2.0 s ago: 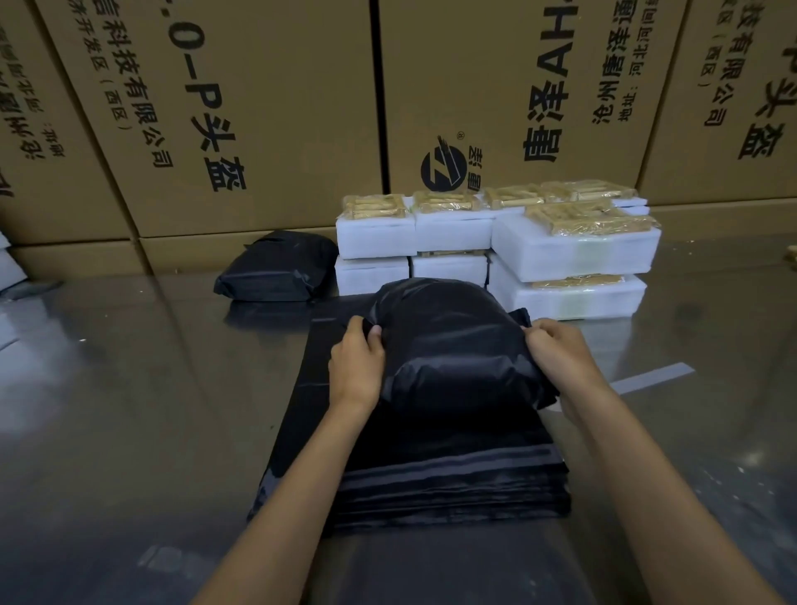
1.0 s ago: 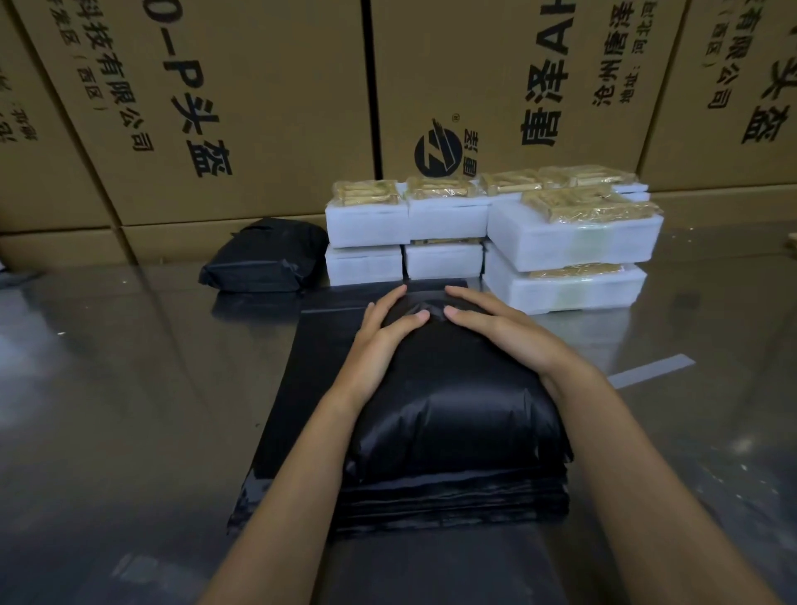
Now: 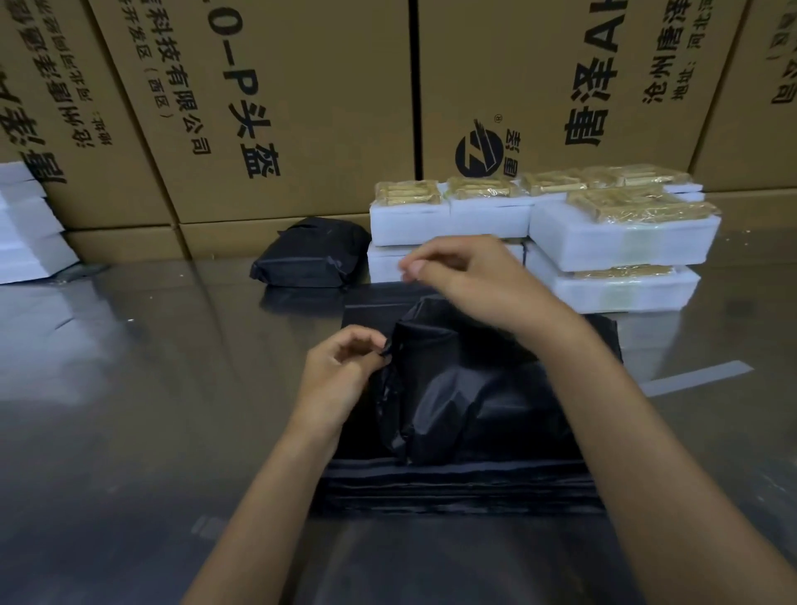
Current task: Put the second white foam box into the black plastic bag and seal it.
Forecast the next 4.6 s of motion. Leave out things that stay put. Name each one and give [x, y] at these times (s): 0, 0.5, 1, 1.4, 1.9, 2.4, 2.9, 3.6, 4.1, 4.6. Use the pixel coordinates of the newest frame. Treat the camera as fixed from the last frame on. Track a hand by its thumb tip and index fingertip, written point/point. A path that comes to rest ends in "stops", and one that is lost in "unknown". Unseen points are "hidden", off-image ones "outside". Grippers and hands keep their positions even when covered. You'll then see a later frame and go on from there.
black plastic mailer bag: [486, 384] [469, 379] [472, 377] [488, 375] [485, 381] [475, 377] [491, 380] [526, 373] [495, 386] [483, 381]
translucent adhesive backing strip: hidden hidden hidden hidden hidden [423, 272] [487, 289] hidden hidden [736, 391]
left hand: [386, 358]/[390, 350] [375, 330]/[362, 312] [372, 337]/[371, 334] [380, 333]/[356, 323] [372, 331]/[353, 321] [377, 329]/[372, 324] [398, 335]/[390, 364] [558, 347]/[545, 318] [606, 366]/[564, 366] [603, 364]/[585, 356]
right hand: [412, 267]/[396, 271] [389, 324]/[387, 323] [407, 305]/[413, 294] [383, 326]/[366, 322] [369, 331]/[361, 328] [438, 255]/[431, 252] [500, 261]/[497, 262] [617, 312]/[636, 331] [653, 367]/[708, 356] [656, 358]/[656, 326]

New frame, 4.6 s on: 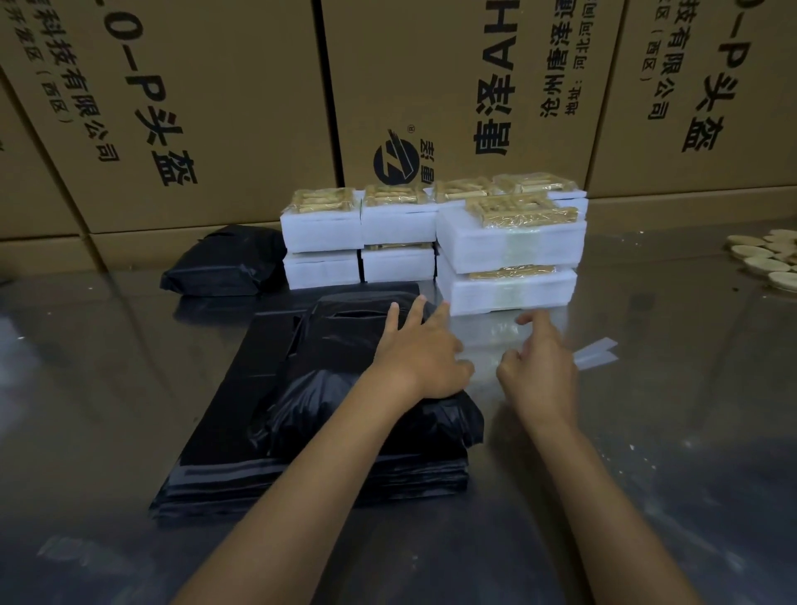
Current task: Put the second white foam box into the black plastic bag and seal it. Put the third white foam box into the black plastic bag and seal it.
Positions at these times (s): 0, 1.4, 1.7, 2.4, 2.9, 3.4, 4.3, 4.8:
black plastic mailer bag: [364, 380] [339, 322] [269, 261] [206, 237] [227, 229] [222, 224] stops
white foam box with bamboo frame: [321, 223] [321, 223] [321, 223] [321, 223] [321, 223] [321, 223] [338, 215] [418, 330]
left hand: [467, 359]/[461, 352] [296, 309]/[293, 299] [221, 262]/[203, 250] [207, 225]/[207, 235] [226, 224]/[219, 237] [320, 254]/[323, 197] [334, 277]/[337, 213] [336, 382]/[344, 344]
right hand: [519, 350]/[519, 321] [370, 332]/[394, 281] [309, 270]/[323, 283] [283, 294]/[278, 294] [292, 293]/[278, 290] [342, 271]/[330, 270] [354, 210]/[338, 223] [441, 329]/[455, 320]

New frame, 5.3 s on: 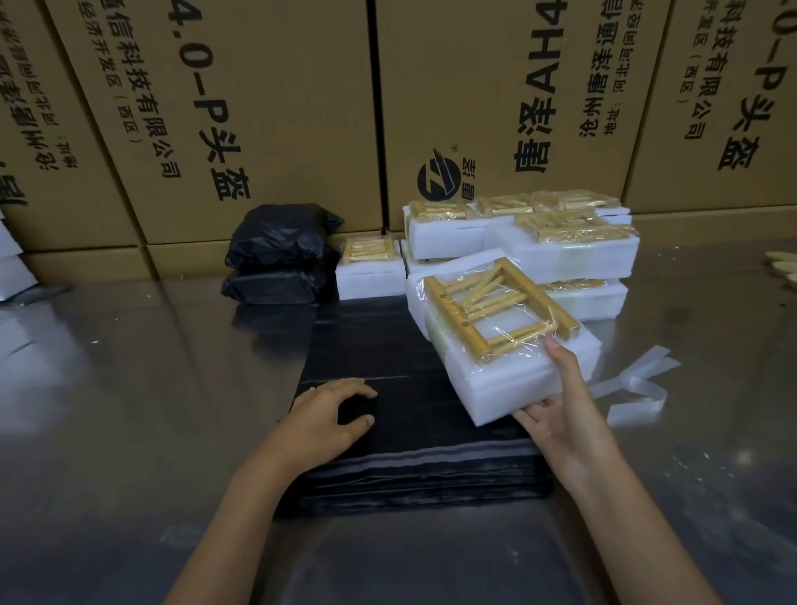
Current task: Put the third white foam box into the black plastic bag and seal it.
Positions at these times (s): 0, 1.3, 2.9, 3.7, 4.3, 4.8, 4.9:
black plastic mailer bag: [405, 387] [396, 373] [413, 324] [422, 327] [441, 343] [419, 340] [420, 335]
white foam box with bamboo frame: [501, 334] [505, 335] [479, 399] [456, 384] [474, 384] [432, 367] [436, 355]
left hand: [373, 417]/[380, 390] [351, 433]/[349, 417] [372, 399]/[360, 321] [440, 314]/[440, 274] [457, 331]/[460, 293] [334, 349]/[346, 365] [337, 352]/[346, 361]
right hand: [542, 341]/[536, 335] [558, 344]/[540, 339] [570, 362]/[528, 372] [449, 377]/[469, 363] [480, 354]/[470, 363] [442, 339]/[440, 340] [448, 337]/[447, 331]

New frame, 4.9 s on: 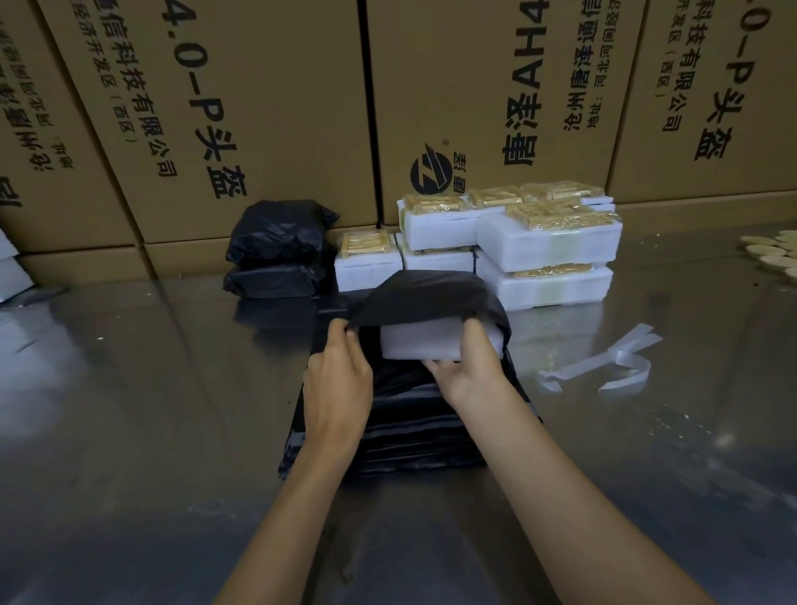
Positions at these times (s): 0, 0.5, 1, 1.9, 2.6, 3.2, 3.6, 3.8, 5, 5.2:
black plastic mailer bag: [421, 318] [420, 317] [420, 325] [426, 344] [431, 370] [431, 377] [434, 388] [434, 388] [448, 363] [447, 365]
left hand: [347, 332]/[354, 341] [357, 334]/[358, 335] [332, 346]/[333, 354] [434, 347]/[385, 312] [417, 353]/[367, 314] [408, 373]/[373, 335] [360, 371]/[366, 342] [323, 436]/[353, 388] [376, 340]/[369, 354] [378, 343]/[371, 354]
right hand: [448, 317]/[446, 312] [449, 314]/[449, 333] [448, 359]/[456, 363] [442, 346]/[459, 323] [470, 355]/[486, 371] [462, 367]/[475, 318] [515, 358]/[514, 325] [551, 433]/[517, 375] [501, 337]/[497, 355] [499, 337]/[512, 347]

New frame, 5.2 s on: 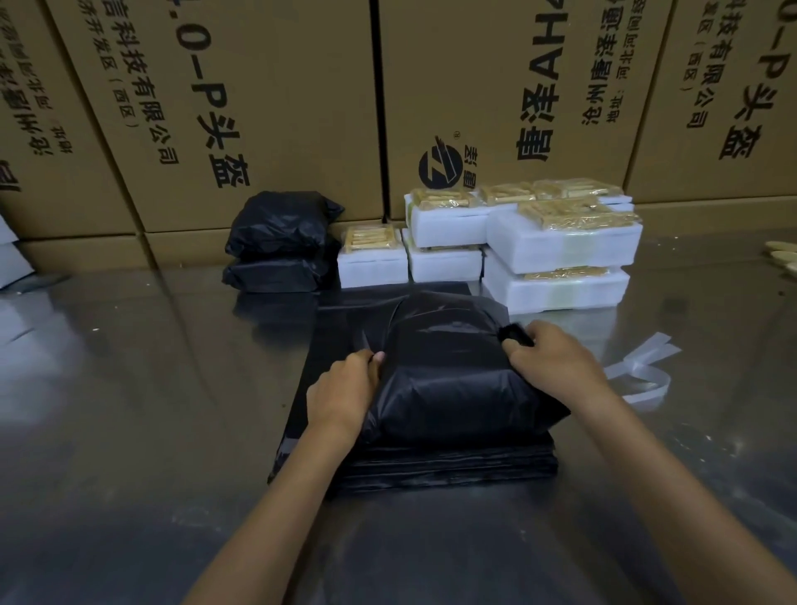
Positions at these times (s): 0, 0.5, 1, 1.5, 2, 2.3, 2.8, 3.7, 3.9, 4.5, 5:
black plastic mailer bag: [451, 372] [456, 369] [460, 371] [461, 370] [459, 371] [453, 373] [433, 376] [474, 367] [461, 367] [441, 370] [450, 373]
translucent adhesive backing strip: hidden hidden hidden hidden [361, 305] [383, 294] [432, 297] hidden hidden [581, 362] [611, 342]
left hand: [378, 346]/[371, 357] [345, 347]/[347, 343] [341, 331]/[326, 323] [344, 330]/[336, 318] [343, 329]/[327, 309] [340, 332]/[338, 318] [344, 314]/[338, 332] [497, 345]/[500, 318] [544, 347]/[532, 339] [553, 353]/[530, 348] [421, 319]/[397, 311]
right hand: [508, 344]/[521, 355] [350, 297]/[340, 304] [351, 327]/[336, 331] [349, 324]/[341, 324] [359, 300]/[354, 301] [388, 277]/[383, 276] [435, 267]/[428, 265] [566, 335]/[586, 327] [586, 362]/[606, 329] [606, 328]/[602, 323] [492, 333]/[481, 340]

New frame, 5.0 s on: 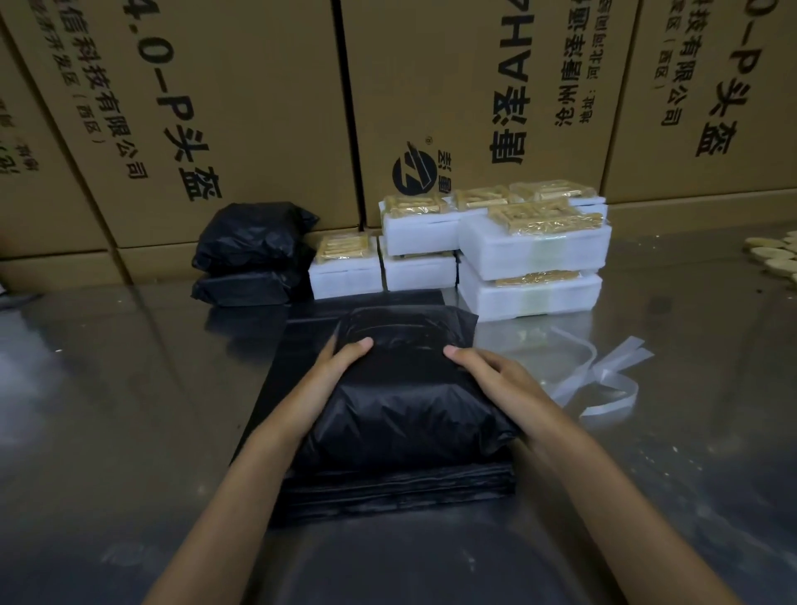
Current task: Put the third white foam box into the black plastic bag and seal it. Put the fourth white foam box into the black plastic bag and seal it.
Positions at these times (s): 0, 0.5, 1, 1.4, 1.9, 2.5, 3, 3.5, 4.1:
black plastic mailer bag: [405, 389] [369, 351] [270, 202] [244, 190] stops
white foam box with bamboo frame: [345, 267] [345, 267] [345, 267] [345, 267] [345, 267] [345, 249] [350, 228] [448, 277] [471, 331]
left hand: [375, 333]/[358, 324] [333, 319]/[335, 310] [264, 243]/[225, 196] [221, 215]/[206, 200] [288, 232]/[289, 203] [342, 262]/[336, 238] [338, 246]/[348, 229] [334, 434]/[335, 389] [316, 468]/[321, 419]
right hand: [443, 347]/[440, 353] [408, 353]/[414, 316] [297, 175]/[294, 194] [276, 209]/[283, 210] [336, 246]/[325, 253] [381, 283]/[369, 284] [342, 208]/[361, 239] [472, 271]/[469, 275] [508, 332]/[494, 324]

